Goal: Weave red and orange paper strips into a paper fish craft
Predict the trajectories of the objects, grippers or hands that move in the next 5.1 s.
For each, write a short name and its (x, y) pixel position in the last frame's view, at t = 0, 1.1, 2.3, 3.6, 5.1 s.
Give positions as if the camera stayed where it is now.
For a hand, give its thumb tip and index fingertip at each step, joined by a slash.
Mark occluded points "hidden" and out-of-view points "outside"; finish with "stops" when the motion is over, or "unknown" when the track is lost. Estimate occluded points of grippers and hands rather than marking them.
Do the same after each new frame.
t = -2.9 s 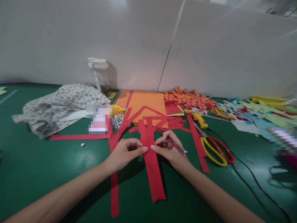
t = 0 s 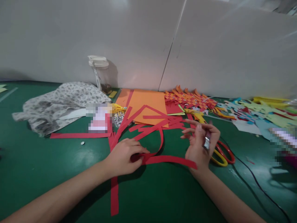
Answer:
folded red paper strips: (158, 157) (152, 140) (159, 148) (159, 146) (155, 149)
metal tweezers: (207, 138) (216, 138) (188, 139) (175, 137) (165, 141)
left hand: (140, 156)/(149, 154) (139, 155)/(142, 146) (138, 151)/(144, 147) (140, 150)/(147, 146) (139, 151)/(147, 146)
right hand: (198, 126)/(202, 127) (209, 123)/(209, 127) (181, 130)/(173, 136) (167, 134)/(173, 138) (156, 141)/(163, 143)

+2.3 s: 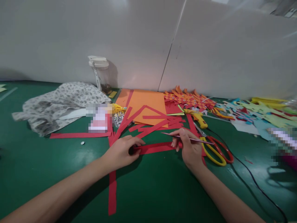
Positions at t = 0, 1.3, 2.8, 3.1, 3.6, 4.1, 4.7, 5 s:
metal tweezers: (187, 138) (175, 137) (164, 141) (172, 135) (164, 141) (174, 136) (178, 135) (173, 138)
right hand: (180, 130)/(172, 136) (166, 133)/(173, 138) (155, 140)/(162, 142) (163, 134)/(170, 138) (155, 140)/(162, 143) (166, 133)/(173, 137) (167, 133)/(175, 138) (163, 135)/(170, 140)

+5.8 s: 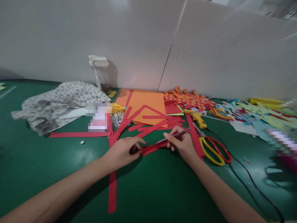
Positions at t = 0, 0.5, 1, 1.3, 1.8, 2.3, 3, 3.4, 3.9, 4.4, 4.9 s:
folded red paper strips: (159, 146) (159, 146) (154, 148) (158, 146) (158, 147) (156, 145) (158, 146) (154, 149) (154, 148) (153, 147) (156, 146)
metal tweezers: (173, 137) (169, 137) (165, 140) (169, 137) (170, 138) (168, 138) (171, 139) (164, 142) (163, 141) (163, 140) (167, 139)
left hand: (138, 151)/(145, 145) (138, 150)/(145, 145) (138, 151)/(145, 145) (138, 150)/(145, 145) (139, 150)/(143, 147) (140, 159)/(143, 156) (140, 160)/(143, 156) (140, 160)/(142, 156) (140, 160)/(143, 156) (140, 159)/(140, 156) (140, 159)/(139, 157)
right hand: (164, 134)/(171, 138) (160, 136)/(167, 139) (156, 140)/(163, 142) (161, 135)/(168, 139) (161, 136)/(168, 140) (159, 137)/(166, 140) (160, 137)/(168, 142) (154, 140)/(161, 144) (153, 141)/(161, 144) (153, 140)/(161, 143) (158, 137)/(166, 141)

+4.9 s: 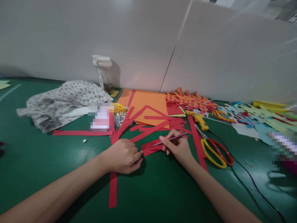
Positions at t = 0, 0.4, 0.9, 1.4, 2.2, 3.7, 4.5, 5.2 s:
left hand: (142, 158)/(141, 156) (142, 158)/(141, 156) (142, 159)/(140, 157) (142, 148)/(139, 144) (142, 153)/(144, 153) (142, 161)/(142, 156) (141, 151)/(138, 151) (141, 149)/(141, 149)

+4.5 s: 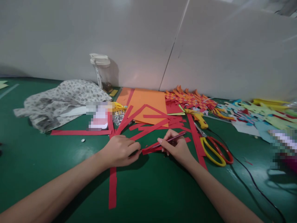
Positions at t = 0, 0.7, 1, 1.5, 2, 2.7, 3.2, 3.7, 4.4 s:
left hand: (140, 150)/(136, 150) (139, 149)/(140, 149) (140, 149)/(140, 149) (139, 150)/(140, 149) (139, 149)/(139, 150) (138, 149)/(139, 150) (138, 149)/(139, 149) (140, 160)/(139, 157) (139, 160)/(143, 155)

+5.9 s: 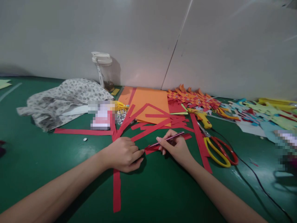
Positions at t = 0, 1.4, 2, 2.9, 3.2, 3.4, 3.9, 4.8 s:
folded red paper strips: (156, 147) (156, 147) (158, 147) (161, 153) (161, 152) (161, 151) (156, 146) (156, 147)
left hand: (142, 158)/(144, 153) (142, 158)/(143, 155) (142, 158)/(143, 155) (142, 160)/(146, 155) (143, 161)/(148, 154) (143, 161)/(148, 154) (147, 163)/(146, 154) (146, 160)/(143, 155)

